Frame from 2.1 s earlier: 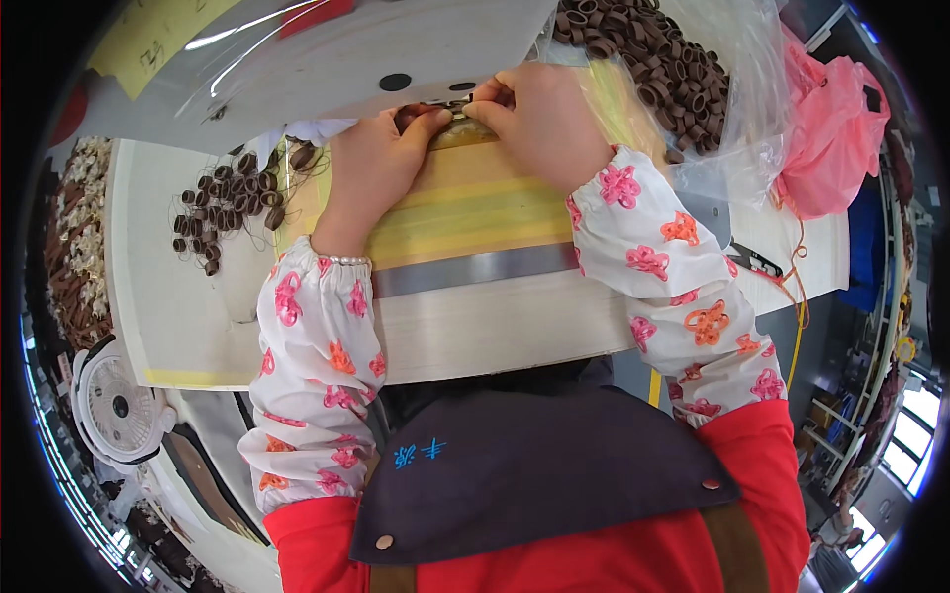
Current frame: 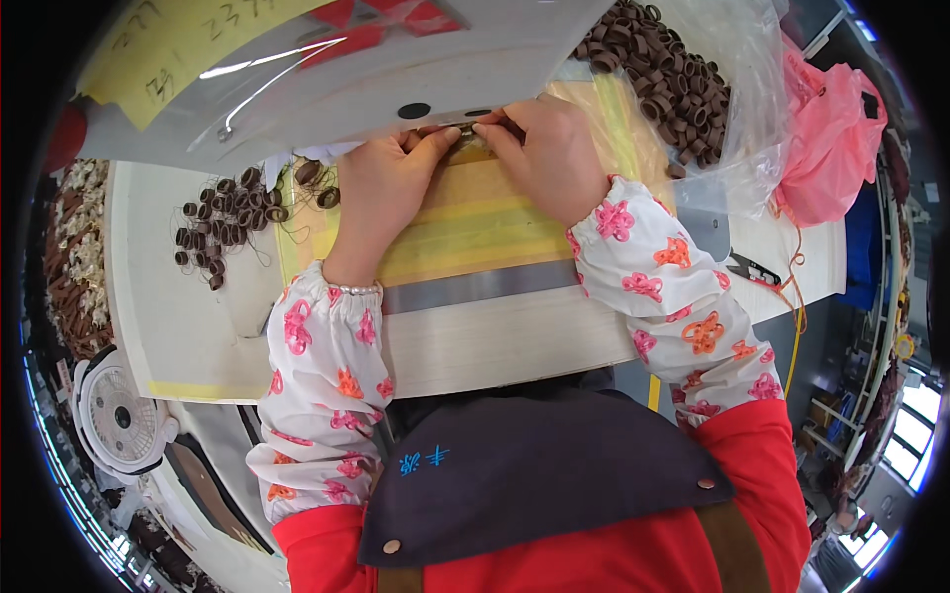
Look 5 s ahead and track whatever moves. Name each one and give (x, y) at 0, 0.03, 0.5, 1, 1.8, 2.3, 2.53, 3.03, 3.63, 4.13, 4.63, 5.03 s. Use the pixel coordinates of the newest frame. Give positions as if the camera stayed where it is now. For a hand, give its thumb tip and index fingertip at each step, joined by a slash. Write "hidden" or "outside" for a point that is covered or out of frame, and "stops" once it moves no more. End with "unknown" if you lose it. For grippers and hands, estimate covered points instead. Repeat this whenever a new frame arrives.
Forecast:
brown leather loop: (466, 132) (466, 133) (465, 130) (456, 126) (367, 184) (367, 184) hidden hidden hidden hidden hidden hidden
brown leather loop: hidden hidden hidden hidden hidden hidden (491, 126) (475, 142) (414, 174) (465, 150) (467, 131) (464, 128)
left hand: (451, 135)/(435, 142) (453, 134)/(436, 139) (453, 131)/(430, 144) (442, 130)/(427, 147) (359, 188)/(349, 204) (244, 201)/(238, 178) (413, 160)/(403, 153) (462, 148)/(436, 152) (454, 176)/(440, 171) (461, 160)/(447, 151) (452, 134)/(432, 128) (453, 134)/(433, 131)
right hand: (487, 129)/(497, 125) (487, 129)/(497, 125) (484, 127)/(494, 121) (477, 123)/(489, 119) (600, 53)/(597, 46) (595, 66)/(582, 44) (500, 133)/(490, 115) (482, 158)/(475, 125) (457, 190)/(452, 167) (476, 154)/(483, 136) (488, 127)/(496, 124) (478, 126)/(488, 119)

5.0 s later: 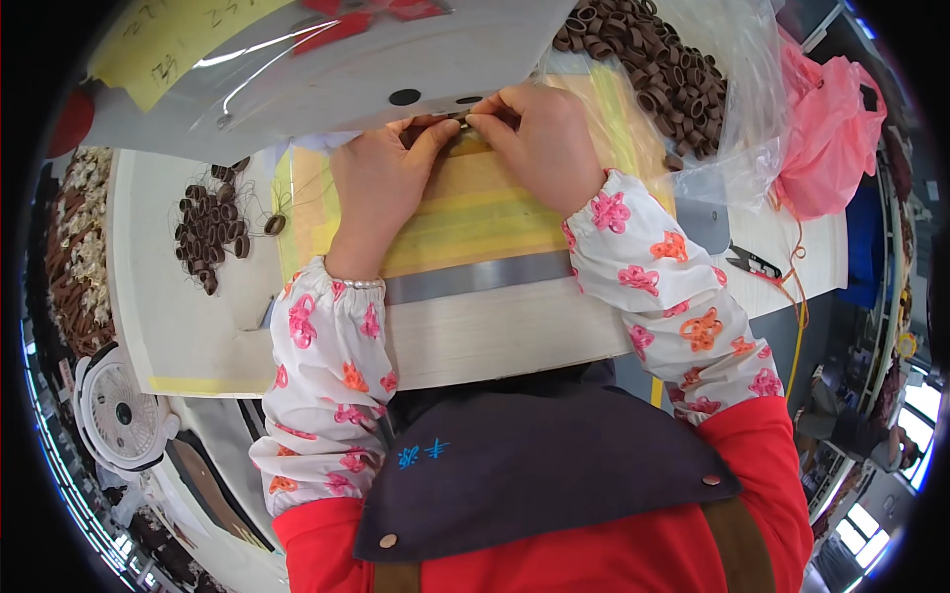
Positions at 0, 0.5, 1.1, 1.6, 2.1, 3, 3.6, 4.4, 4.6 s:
brown leather loop: (462, 122) (464, 122) (463, 120) (463, 115) (315, 174) stops
left hand: (451, 127)/(432, 125) (457, 123)/(435, 120) (455, 122)/(431, 120) (451, 123)/(431, 129) (464, 206)/(467, 195) (453, 139)/(436, 142) (449, 123)/(428, 143) (438, 121)/(423, 137) (448, 120)/(434, 135)
right hand: (476, 119)/(486, 112) (478, 117)/(489, 110) (484, 117)/(497, 116) (480, 114)/(495, 111) (464, 162)/(473, 155) (478, 131)/(485, 118) (480, 120)/(487, 112) (473, 116)/(489, 111) (482, 112)/(492, 108)

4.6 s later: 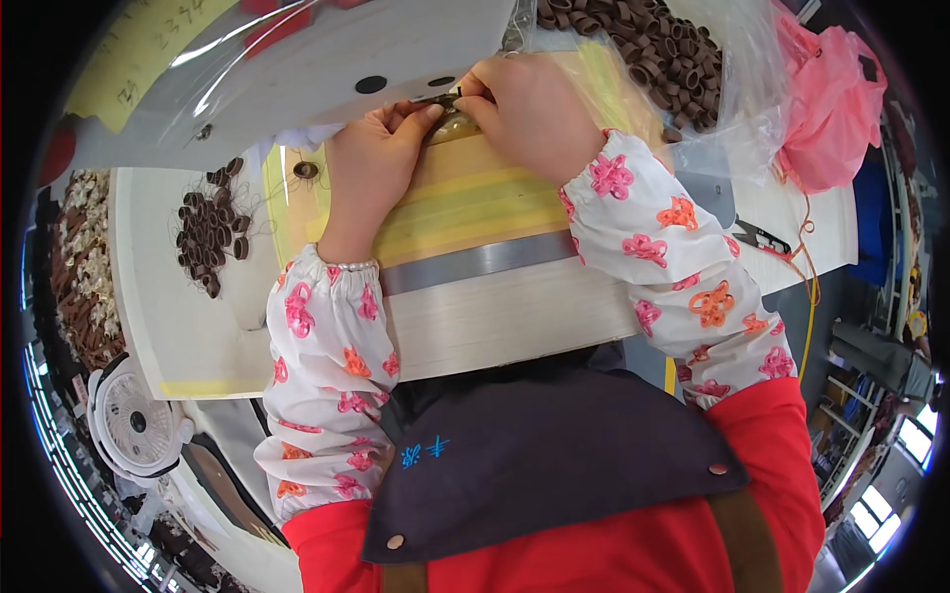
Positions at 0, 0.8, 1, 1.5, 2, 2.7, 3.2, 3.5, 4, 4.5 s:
brown leather loop: (304, 170) (286, 200) stops
brown leather loop: (448, 104) (298, 169) stops
brown leather loop: hidden hidden hidden (471, 119) (441, 143) (451, 111) (449, 103) (450, 104) (450, 101) (407, 132)
left hand: (434, 108)/(422, 125) (315, 165)/(313, 170) (405, 138)/(393, 110) (426, 123)/(409, 124) (451, 145)/(443, 143) (435, 116)/(426, 115) (435, 108)/(423, 111) stops
right hand: (468, 98)/(478, 92) (644, 20)/(637, 4) (653, 22)/(644, 5) (475, 134)/(476, 107) (462, 158)/(450, 138) (465, 112)/(468, 99) (468, 100)/(474, 99) (466, 102)/(473, 93) (465, 102)/(476, 99) (466, 99)/(476, 91)

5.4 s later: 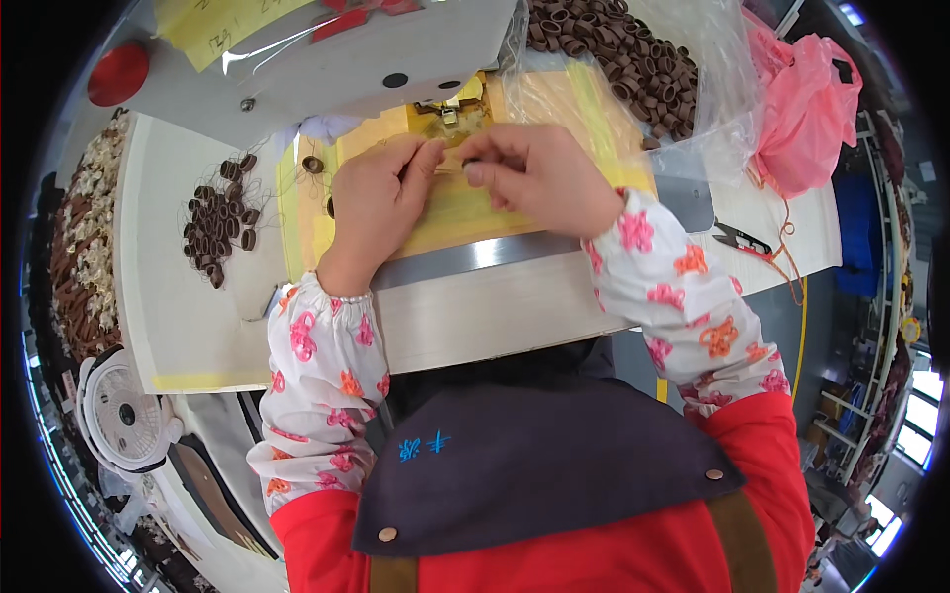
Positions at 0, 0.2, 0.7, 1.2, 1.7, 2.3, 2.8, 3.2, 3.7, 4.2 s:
brown leather loop: (331, 208) (331, 208) (331, 208) (331, 208) (331, 208) (331, 208) (283, 218) (284, 229) stops
brown leather loop: hidden (428, 141) (448, 112) (445, 111) (441, 113) (452, 112) (339, 173) stops
brown leather loop: hidden hidden hidden hidden hidden hidden hidden hidden (474, 138) (437, 146)
left hand: (437, 153)/(436, 142) (440, 156)/(437, 142) (439, 130)/(419, 155) (431, 127)/(425, 136) (436, 125)/(413, 150) (438, 121)/(422, 136) (309, 190)/(306, 212) (433, 142)/(420, 118) (415, 139)/(407, 136) (463, 151)/(447, 154)
right hand: (474, 177)/(481, 171) (454, 139)/(459, 142) (469, 119)/(476, 114) (469, 118)/(476, 114) (461, 118)/(472, 112) (466, 118)/(475, 112) (586, 35)/(595, 20) (608, 33)/(603, 20) (484, 140)/(469, 129) (467, 157)/(456, 132)

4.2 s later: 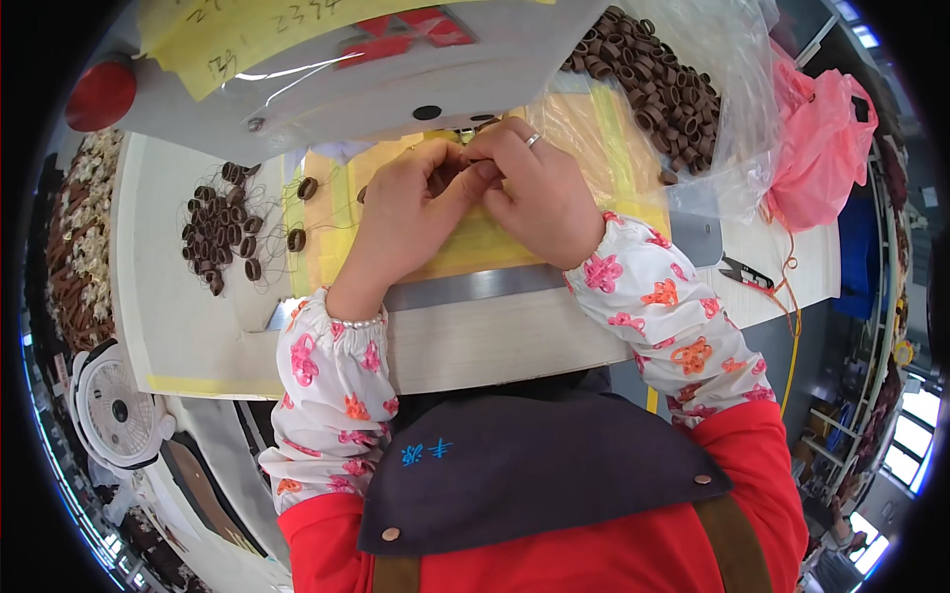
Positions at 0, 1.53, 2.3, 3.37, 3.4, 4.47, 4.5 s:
brown leather loop: (457, 166) (469, 142) (466, 135) (461, 130) (457, 129) (315, 228) (315, 228)
left hand: (483, 174)/(465, 174) (465, 147)/(451, 143) (459, 135)/(440, 139) (441, 137)/(428, 134) (433, 140)/(423, 134) (456, 166)/(453, 153) (457, 163)/(452, 150)
right hand: (487, 181)/(478, 155) (484, 146)/(486, 132) (484, 134)/(491, 125) (484, 133)/(499, 123) (482, 134)/(499, 123) (468, 157)/(475, 144) (468, 155)/(476, 143)

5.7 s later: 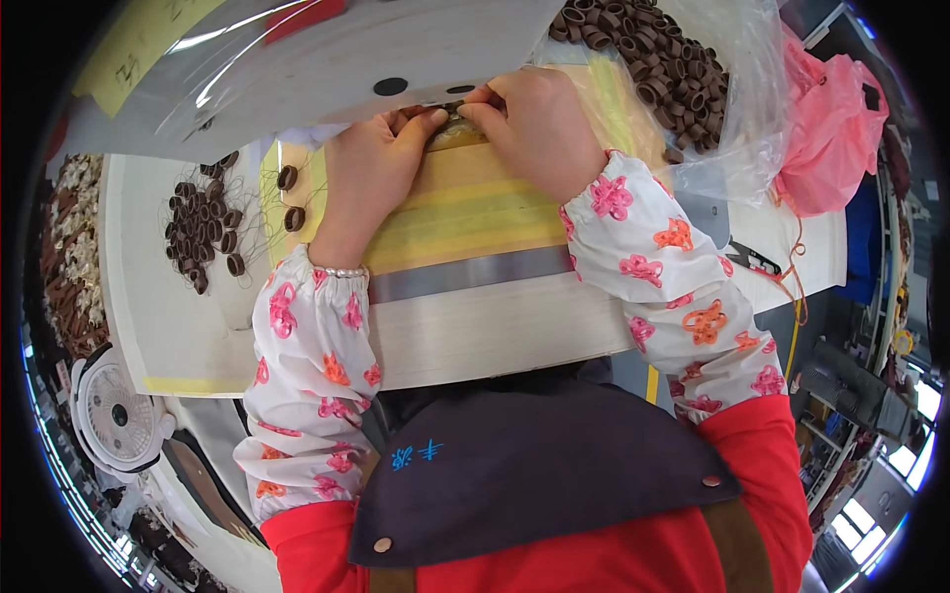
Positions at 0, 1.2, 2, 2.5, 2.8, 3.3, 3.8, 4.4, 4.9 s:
brown leather loop: (453, 113) (286, 177) stops
brown leather loop: hidden hidden (485, 115) (423, 156) (423, 155) (424, 156) (454, 138) (456, 115) (453, 112)
left hand: (440, 113)/(422, 124) (354, 173)/(336, 195) (432, 123)/(411, 115) (456, 159)/(450, 142) (451, 156)/(438, 146) (450, 156)/(446, 151) (451, 146)/(442, 143) (447, 115)/(430, 117) (441, 114)/(425, 118)
right hand: (469, 109)/(479, 102) (558, 55)/(566, 45) (490, 122)/(484, 92) (454, 167)/(437, 133) (454, 167)/(452, 140) (452, 168)/(450, 145) (468, 150)/(465, 127) (474, 110)/(476, 101) (468, 108)/(479, 101)

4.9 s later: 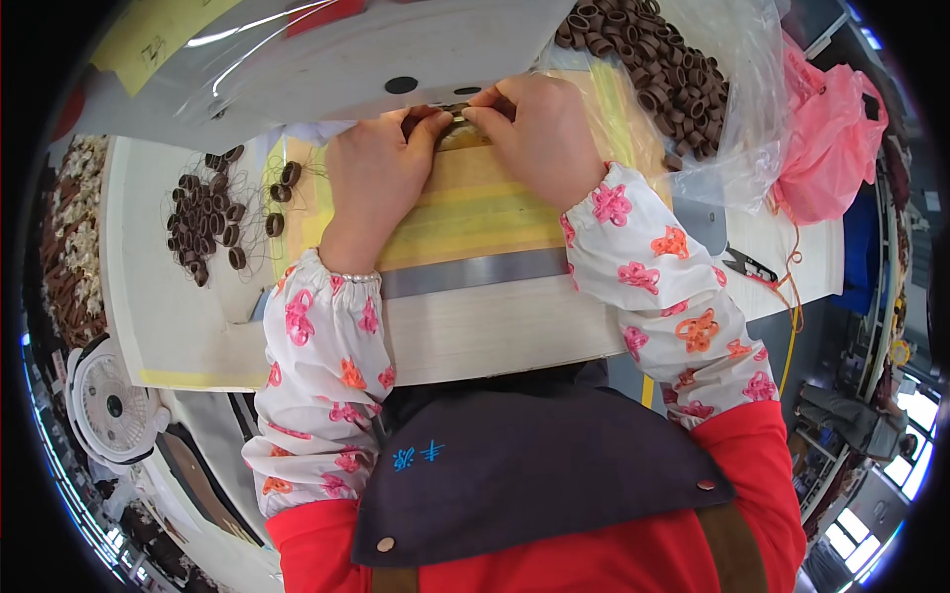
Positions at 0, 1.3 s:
brown leather loop: (457, 114) (448, 133)
left hand: (445, 116)/(429, 119) (444, 162)/(446, 155)
right hand: (472, 111)/(483, 104) (458, 134)/(478, 124)

